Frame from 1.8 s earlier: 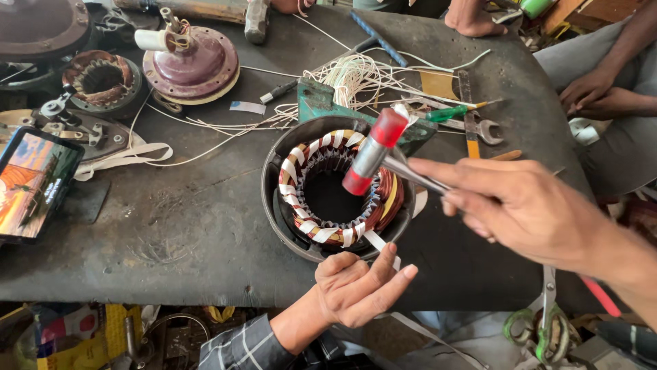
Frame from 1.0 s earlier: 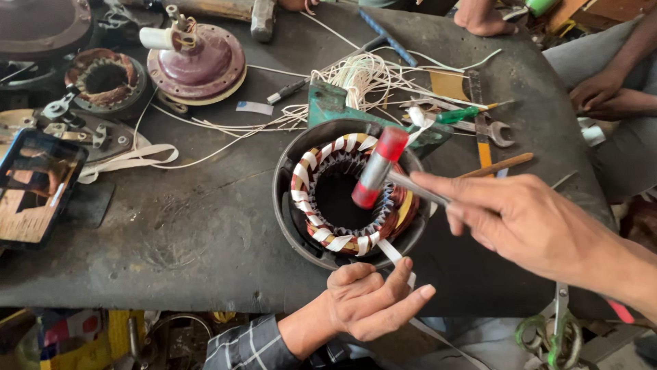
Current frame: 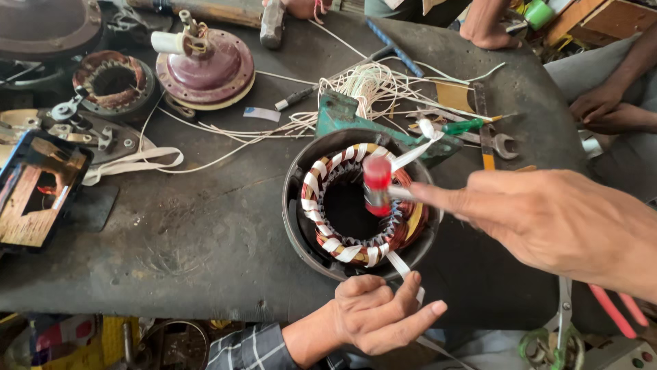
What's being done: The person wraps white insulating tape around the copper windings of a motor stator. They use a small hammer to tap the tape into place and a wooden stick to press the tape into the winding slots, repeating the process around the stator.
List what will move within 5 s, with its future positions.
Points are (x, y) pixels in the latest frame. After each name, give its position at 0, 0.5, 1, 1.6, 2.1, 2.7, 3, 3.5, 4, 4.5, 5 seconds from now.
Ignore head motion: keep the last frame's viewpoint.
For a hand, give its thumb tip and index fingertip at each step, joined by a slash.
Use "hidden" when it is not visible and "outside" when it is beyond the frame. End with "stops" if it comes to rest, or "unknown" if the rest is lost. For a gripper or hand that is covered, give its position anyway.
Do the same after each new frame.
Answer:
small red-tipped hammer: (404, 193) (416, 173) (412, 179) (426, 211) (426, 214) (533, 253) (560, 314) outside stops
long white insulating tape strip: (400, 267) (403, 269) (403, 269) (401, 274) (400, 274) outside (429, 366) outside (439, 347) (467, 324) outside
left hand: (405, 285)/(440, 299) (407, 288)/(440, 300) (407, 290)/(436, 300) (412, 301)/(436, 307) (412, 298)/(434, 305) (435, 298)/(481, 270) (418, 240)/(455, 201) (444, 269)/(477, 226) (478, 324)/(527, 278) (460, 302)/(495, 246) (468, 338)/(509, 317)
right hand: (469, 229)/(411, 189) (471, 202)/(405, 174) (467, 205)/(400, 173) (473, 229)/(417, 193) (465, 230)/(406, 198) (534, 264)/(529, 234) (529, 294)/(536, 270) outside outside outside outside

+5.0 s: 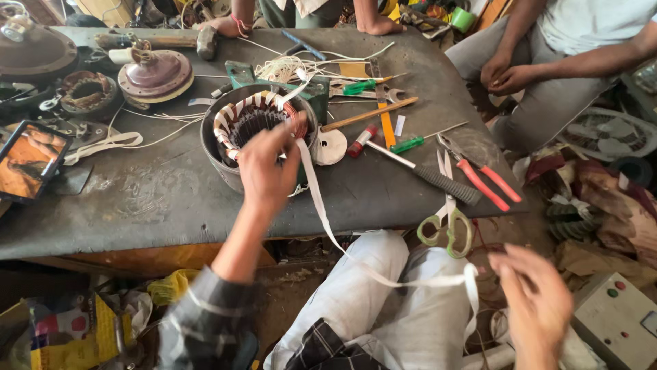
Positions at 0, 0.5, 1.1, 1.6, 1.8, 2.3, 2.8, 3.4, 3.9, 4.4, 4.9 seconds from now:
long white insulating tape strip: (344, 252) (338, 229) (321, 236) (322, 243) (333, 271) (307, 271) (303, 246) (308, 247) (302, 262) (306, 225) (293, 169)
motor stator in green housing: (259, 137) (260, 137) (275, 142) stops
left hand: (294, 146)/(300, 115) (291, 166)/(287, 140) (273, 178)/(268, 152) (268, 199)/(270, 168) (285, 205)/(280, 171) (304, 216)/(295, 200) (293, 203)/(289, 205) (296, 199)/(291, 204) (298, 194)/(298, 194) (268, 179)/(286, 192) (268, 167)/(281, 187)
right hand: (506, 271)/(513, 252) (320, 106)/(327, 87) (340, 129)/(359, 131) (392, 166)/(393, 143) (381, 189)/(388, 169) (320, 201)/(313, 193) (304, 201)/(306, 191) (305, 192)/(313, 191) (321, 192)/(314, 189) (297, 128)/(295, 120) (286, 118)/(283, 112)

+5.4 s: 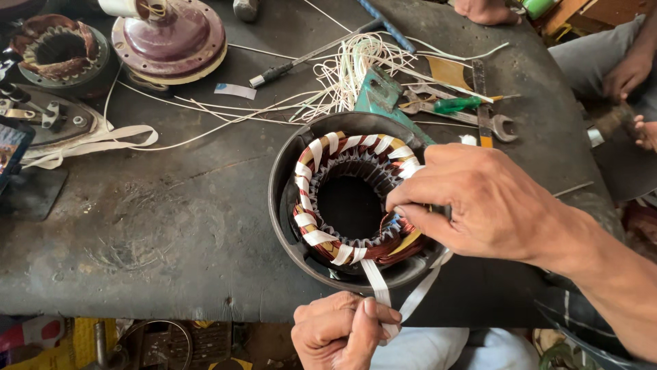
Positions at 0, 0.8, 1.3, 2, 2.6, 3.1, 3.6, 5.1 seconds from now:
long white insulating tape strip: (413, 298) (420, 291) (421, 290) (429, 290) (422, 287) (428, 269) (422, 270) (402, 341)
left hand: (369, 296)/(384, 330) (371, 296)/(389, 318) (371, 298)/(388, 317) (368, 299)/(388, 321) (371, 300)/(390, 320) (370, 301)/(388, 321) (370, 303)/(389, 319) (372, 318)/(385, 346)
right hand: (407, 218)/(397, 204) (400, 221)/(391, 209) (395, 240)/(393, 228) (405, 218)/(373, 225) (395, 230)/(387, 231) (387, 224)/(377, 233) (387, 216)/(369, 228) outside/(457, 300)

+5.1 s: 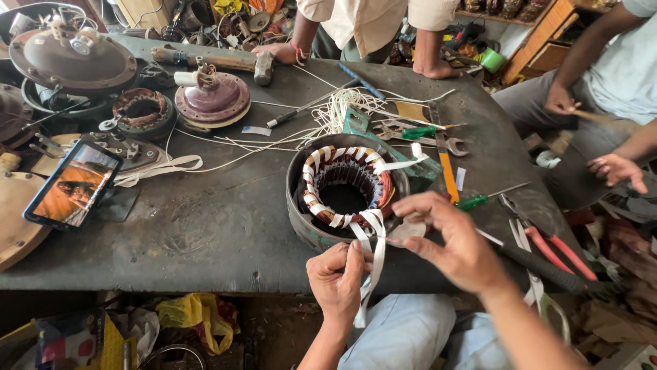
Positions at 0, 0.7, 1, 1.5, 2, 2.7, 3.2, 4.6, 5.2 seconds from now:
long white insulating tape strip: (376, 257) (389, 269) (434, 259) (367, 255) (361, 280) (357, 278) (360, 278) (426, 319) (422, 305)
left hand: (356, 242)/(366, 264) (356, 245)/(364, 273) (355, 248)/(361, 278) (358, 251)/(369, 256) (356, 244)/(354, 270) (358, 244)/(360, 272) (358, 245)/(360, 273) (393, 218)/(392, 184) (375, 241)/(382, 194)
right hand: (407, 245)/(401, 217) (408, 262)/(400, 252) (466, 259)/(438, 238) (421, 256)/(423, 223) (384, 307)/(368, 278) (395, 271)/(385, 251) (382, 251)/(383, 243) (423, 281)/(427, 257) (388, 236)/(409, 239)

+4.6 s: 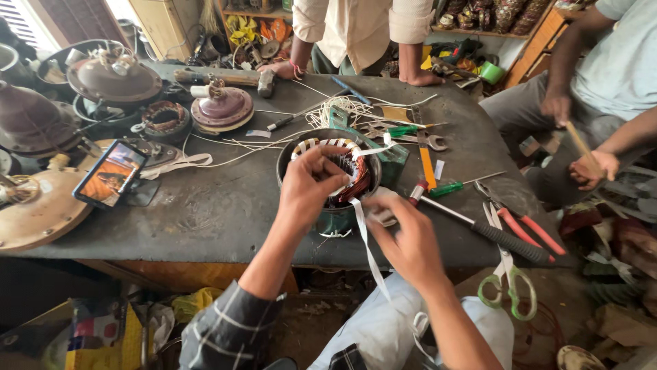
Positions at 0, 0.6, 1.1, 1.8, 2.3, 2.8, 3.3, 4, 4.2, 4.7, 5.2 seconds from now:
long white insulating tape strip: (370, 252) (372, 248) (367, 244) (366, 243) (367, 243) (367, 243) (389, 255) (368, 227) (361, 216) (364, 249) (369, 253)
left hand: (348, 179)/(347, 152) (336, 199)/(338, 159) (331, 215)/(327, 160) (331, 214)/(320, 154) (328, 215)/(328, 161) (329, 214)/(332, 163) (332, 211)/(336, 167) (339, 211)/(337, 171) stops
right hand: (367, 222)/(369, 203) (350, 199)/(366, 200) (347, 193)/(360, 197) (337, 182)/(330, 178) (338, 182)/(331, 176) (365, 203)/(367, 202) (422, 312)/(415, 322) (363, 228)/(365, 219) (367, 226)/(369, 218) (360, 224)/(354, 222) (359, 222)/(356, 219)

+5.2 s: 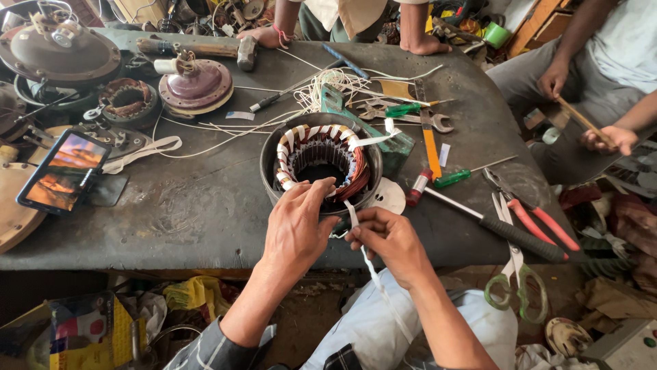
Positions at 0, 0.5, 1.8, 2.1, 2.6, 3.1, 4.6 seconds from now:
long white insulating tape strip: (370, 264) (380, 268) (379, 245) (389, 255) (401, 276) (390, 261) (369, 256)
left hand: (335, 219)/(332, 178) (342, 219)/(332, 179) (341, 218)/(340, 170) (348, 218)/(323, 157) (350, 203)/(330, 157) (344, 203)/(311, 164) (336, 182)/(289, 136)
right hand: (358, 228)/(354, 223) (360, 227)/(363, 232) (370, 225)/(373, 231) (371, 192)/(369, 200) (360, 197)/(358, 197) (341, 175)/(347, 172) (332, 161)/(337, 162)

